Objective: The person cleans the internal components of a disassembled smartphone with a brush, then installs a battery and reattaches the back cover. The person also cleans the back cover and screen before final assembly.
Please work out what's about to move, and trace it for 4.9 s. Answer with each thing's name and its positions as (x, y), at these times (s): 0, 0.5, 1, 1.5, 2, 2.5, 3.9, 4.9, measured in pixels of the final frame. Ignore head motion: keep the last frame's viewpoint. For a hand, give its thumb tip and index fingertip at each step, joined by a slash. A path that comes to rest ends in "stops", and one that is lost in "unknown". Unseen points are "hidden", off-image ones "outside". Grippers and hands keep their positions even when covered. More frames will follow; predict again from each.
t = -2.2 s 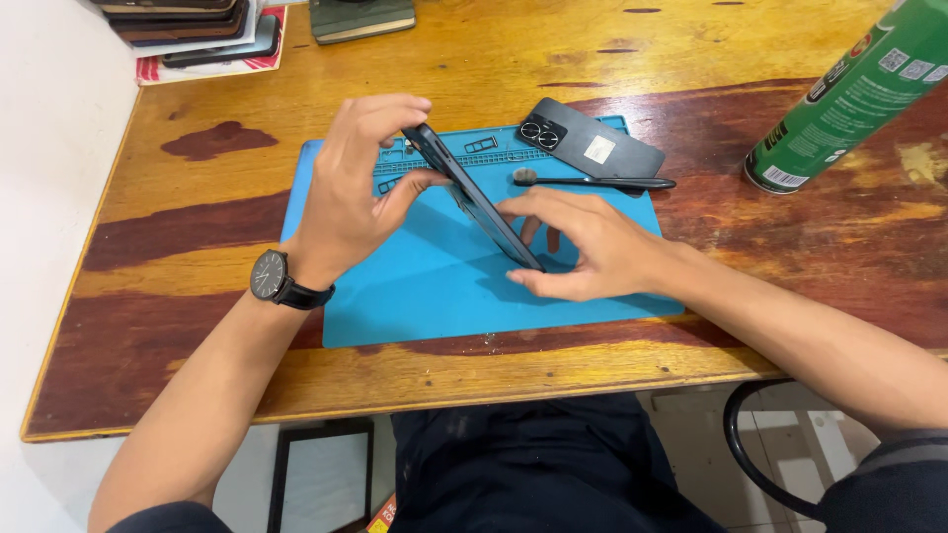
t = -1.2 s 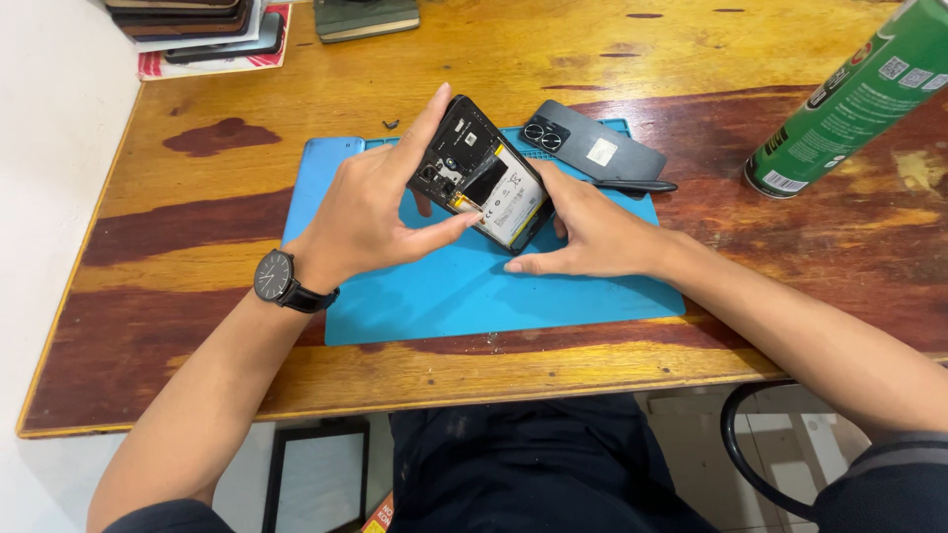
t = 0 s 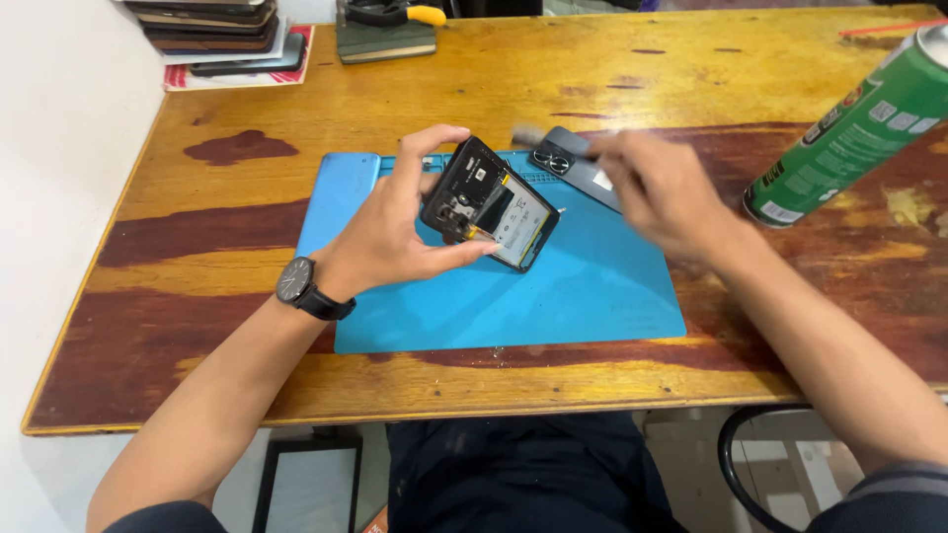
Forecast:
black smartphone with exposed battery: (492, 204) (477, 219) (475, 238) (468, 226) (491, 220) stops
black cleaning brush: (581, 148) (534, 231) (529, 239) (538, 215) (528, 229) (532, 230) (547, 206) (530, 223)
left hand: (491, 249)/(463, 129) (495, 273)/(478, 170) (494, 292)/(477, 201) (496, 282)/(468, 185) (510, 287)/(492, 182) (510, 290)/(499, 187) (501, 284)/(490, 177) (501, 282)/(490, 182)
right hand: (596, 166)/(595, 152) (545, 232)/(549, 232) (544, 232)/(558, 243) (543, 212)/(560, 232) (546, 216)/(561, 234) (536, 229)/(549, 238) (547, 208)/(565, 224) (541, 220)/(559, 239)

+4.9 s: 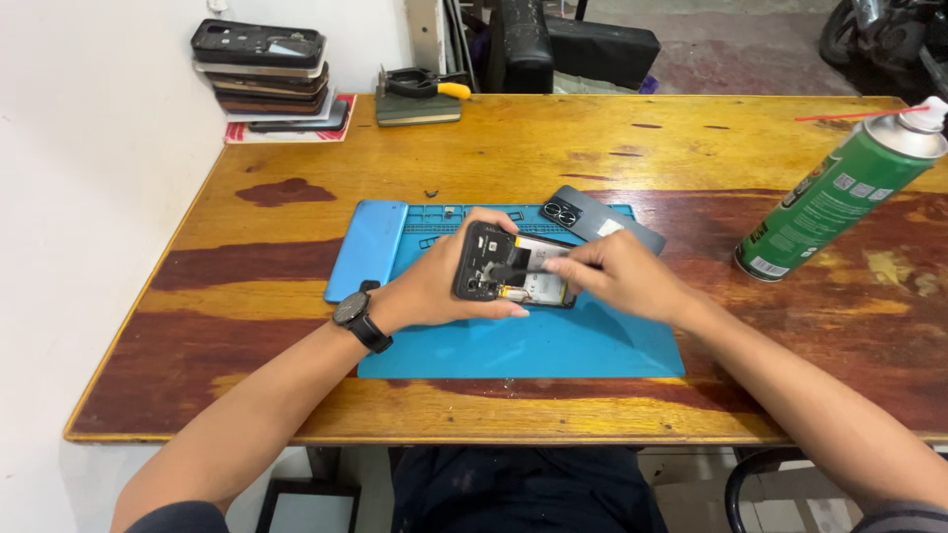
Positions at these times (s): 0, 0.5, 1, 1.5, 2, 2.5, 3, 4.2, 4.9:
black cleaning brush: (545, 269) (546, 274) (539, 286) (551, 267) (544, 277) (550, 279) (560, 271) (562, 279) (582, 255)
right hand: (554, 269)/(570, 287) (550, 277)/(569, 292) (546, 280)/(564, 291) (554, 272)/(569, 279) (552, 274)/(565, 278) (555, 277)/(577, 291) (565, 272)/(583, 276) (571, 280)/(598, 282) (590, 257)/(612, 265)

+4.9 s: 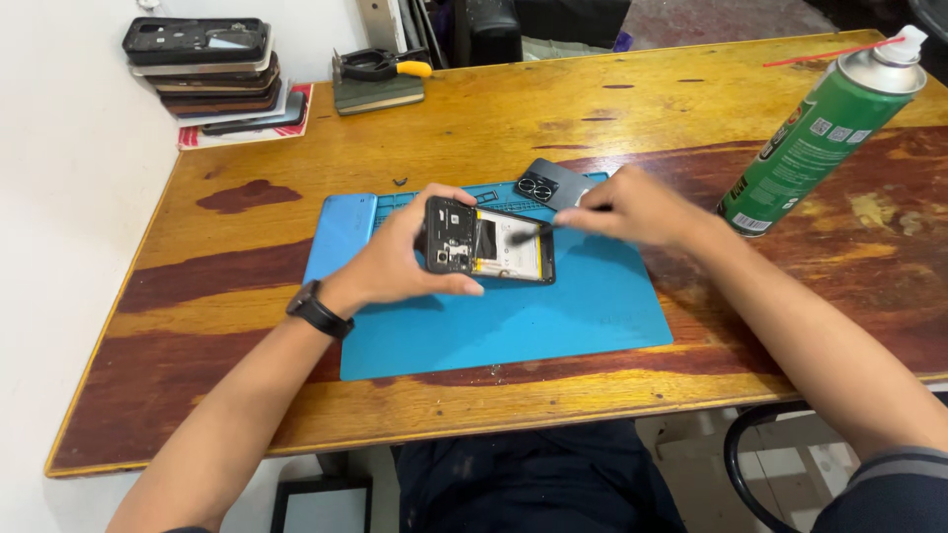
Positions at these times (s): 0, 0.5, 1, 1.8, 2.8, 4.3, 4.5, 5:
black smartphone with exposed battery: (489, 243) (458, 219) (445, 212) (453, 202) stops
dark gray phone back cover: (567, 190) (579, 198) (577, 176) (522, 253) (524, 289) stops
black cleaning brush: (557, 225) (596, 178) (591, 190) (572, 211) (542, 241) (545, 244) (542, 243) (558, 235)
left hand: (479, 297)/(473, 206) (439, 251)/(432, 189) (417, 249)/(398, 190) (472, 242)/(468, 226) (498, 276)/(474, 280) (501, 282)/(483, 276) (502, 281)/(481, 280) (500, 304)/(489, 282)
right hand: (564, 226)/(590, 232) (578, 207)/(609, 180) (604, 209)/(599, 186) (550, 231)/(542, 238) (535, 257)/(535, 273) (540, 261)/(540, 275) (545, 260)/(536, 272) (559, 242)/(593, 251)

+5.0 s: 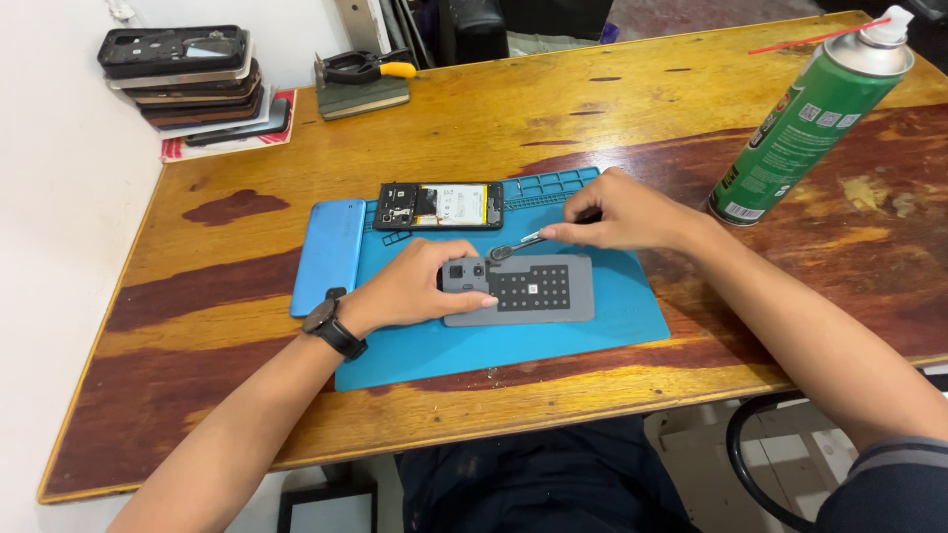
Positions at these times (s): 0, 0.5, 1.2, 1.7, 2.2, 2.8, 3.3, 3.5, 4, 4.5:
dark gray phone back cover: (518, 290) (519, 293) (518, 296) (521, 298) (529, 307) (513, 305) stops
black cleaning brush: (547, 232) (532, 248) (537, 270) (558, 272) (594, 252) (578, 276) (556, 280) (534, 292) (503, 311) (493, 319)
left hand: (491, 307)/(479, 285) (492, 310)/(481, 278) (492, 312)/(483, 279) (493, 312)/(486, 279) (490, 355)/(507, 276) (470, 321)/(475, 267) (450, 340)/(464, 250) (443, 345)/(462, 251) (440, 317)/(465, 258) (439, 320)/(460, 264)
right hand: (549, 240)/(583, 248) (535, 253)/(565, 249) (538, 276)/(584, 269) (573, 275)/(612, 260) (604, 255)/(645, 236) (586, 279)/(629, 254) (560, 288)/(604, 261) (542, 295)/(588, 272) (511, 315)/(559, 288) (497, 322)/(542, 294)

